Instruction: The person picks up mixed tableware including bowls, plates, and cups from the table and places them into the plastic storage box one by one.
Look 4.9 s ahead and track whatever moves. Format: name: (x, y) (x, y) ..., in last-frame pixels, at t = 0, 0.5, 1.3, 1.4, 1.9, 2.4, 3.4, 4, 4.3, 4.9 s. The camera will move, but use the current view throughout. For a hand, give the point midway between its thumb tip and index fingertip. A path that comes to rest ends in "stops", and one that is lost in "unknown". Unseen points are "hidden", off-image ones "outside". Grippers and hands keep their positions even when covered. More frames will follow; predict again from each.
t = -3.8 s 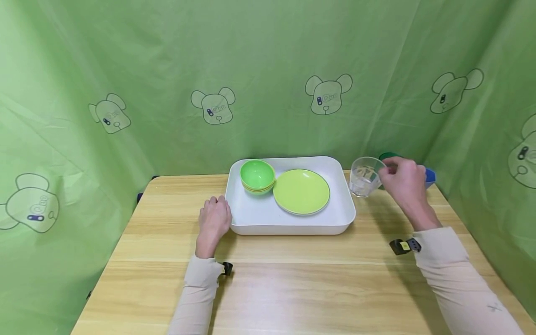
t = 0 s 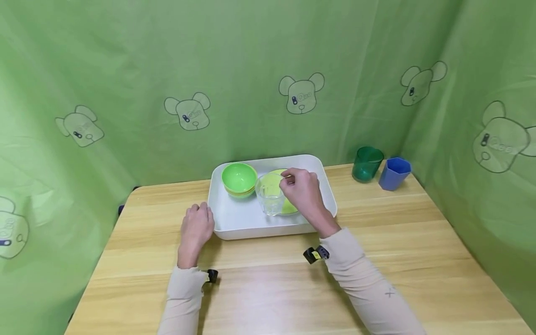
clear plastic cup: (271, 195) (265, 196) (256, 197) (255, 197) (252, 198) (247, 200) (242, 207) stops
left hand: (223, 207) (222, 207) (241, 191) (245, 189) (254, 189) (250, 190) (244, 196) stops
right hand: (296, 178) (291, 178) (283, 180) (282, 180) (277, 182) (272, 186) (300, 176) (326, 163) (340, 156) (361, 146)

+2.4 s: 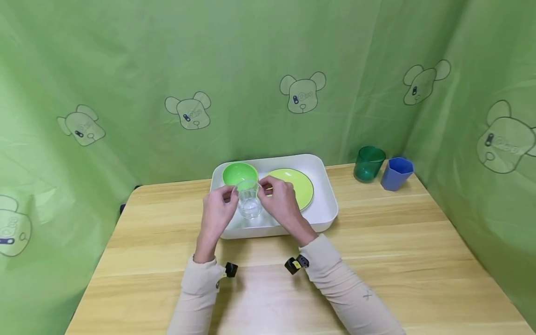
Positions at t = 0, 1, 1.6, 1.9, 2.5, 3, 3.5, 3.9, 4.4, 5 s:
clear plastic cup: (248, 200) (242, 207) stops
left hand: (250, 190) (244, 195) (245, 197) (246, 199) (245, 199) (244, 197) (239, 196) (232, 195) (223, 197) (223, 202)
right hand: (273, 186) (301, 176) (327, 163) (342, 156) (362, 146) (373, 144) (382, 147) (386, 150) stops

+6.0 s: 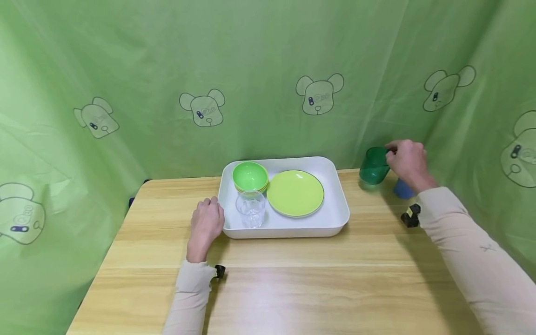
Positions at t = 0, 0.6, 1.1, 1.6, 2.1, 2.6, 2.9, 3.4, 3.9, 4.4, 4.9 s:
translucent dark green cup: (374, 166) (366, 165) (360, 167) (345, 168) (331, 175) (319, 176) (310, 178) (294, 179) (284, 182) (274, 183) (266, 184)
left hand: (232, 205) (231, 204) (232, 205) (231, 206) (231, 205) (232, 205) (231, 205) (231, 205) (232, 204) (231, 203) (236, 189)
right hand: (399, 150) (392, 147) (386, 149) (370, 150) (357, 156) (344, 158) (334, 159) (318, 161) (307, 163) (298, 163) (290, 165)

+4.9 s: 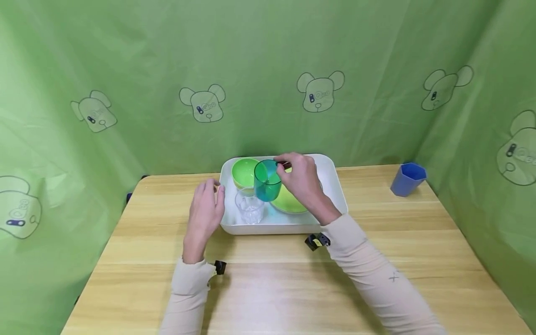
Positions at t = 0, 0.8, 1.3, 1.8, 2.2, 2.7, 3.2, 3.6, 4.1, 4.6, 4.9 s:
translucent dark green cup: (268, 181) (256, 182) (253, 184) (248, 186) (248, 189) (249, 194) stops
left hand: (236, 186) (260, 172) (254, 173) (250, 171) (250, 176) (251, 181) (252, 180) (252, 180) (251, 179) (240, 176) (234, 180)
right hand: (291, 162) (278, 165) (274, 168) (272, 169) (283, 167) (298, 164) (322, 161) (339, 160) (364, 157) (388, 155) (401, 154)

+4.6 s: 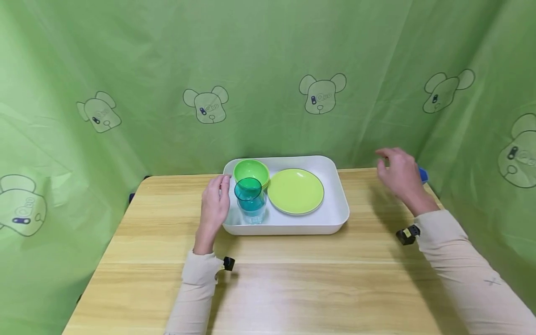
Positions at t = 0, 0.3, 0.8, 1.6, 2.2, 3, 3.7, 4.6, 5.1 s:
blue hexagonal cup: (423, 175) (423, 175) (423, 175) (423, 175) (410, 179) (408, 182) (395, 170) (381, 175) (372, 175)
left hand: (242, 177) (236, 180) (233, 186) (234, 195) (233, 200) stops
right hand: (389, 156) (402, 156) (417, 162) (431, 169) (433, 172) (432, 174) (419, 160) (400, 156) (389, 156)

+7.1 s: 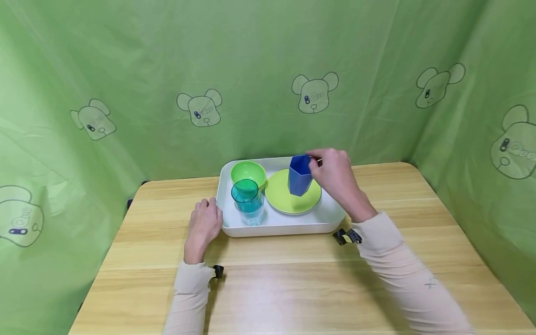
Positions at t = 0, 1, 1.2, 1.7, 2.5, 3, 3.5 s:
blue hexagonal cup: (301, 175) (278, 174) (275, 175) (268, 175) (256, 173) (244, 175) (240, 179)
left hand: (231, 205) (230, 198) (237, 190) (261, 169) (261, 165) (248, 163) (242, 165)
right hand: (322, 157) (298, 156) (296, 157) (289, 158) (277, 159) (266, 164) (280, 162)

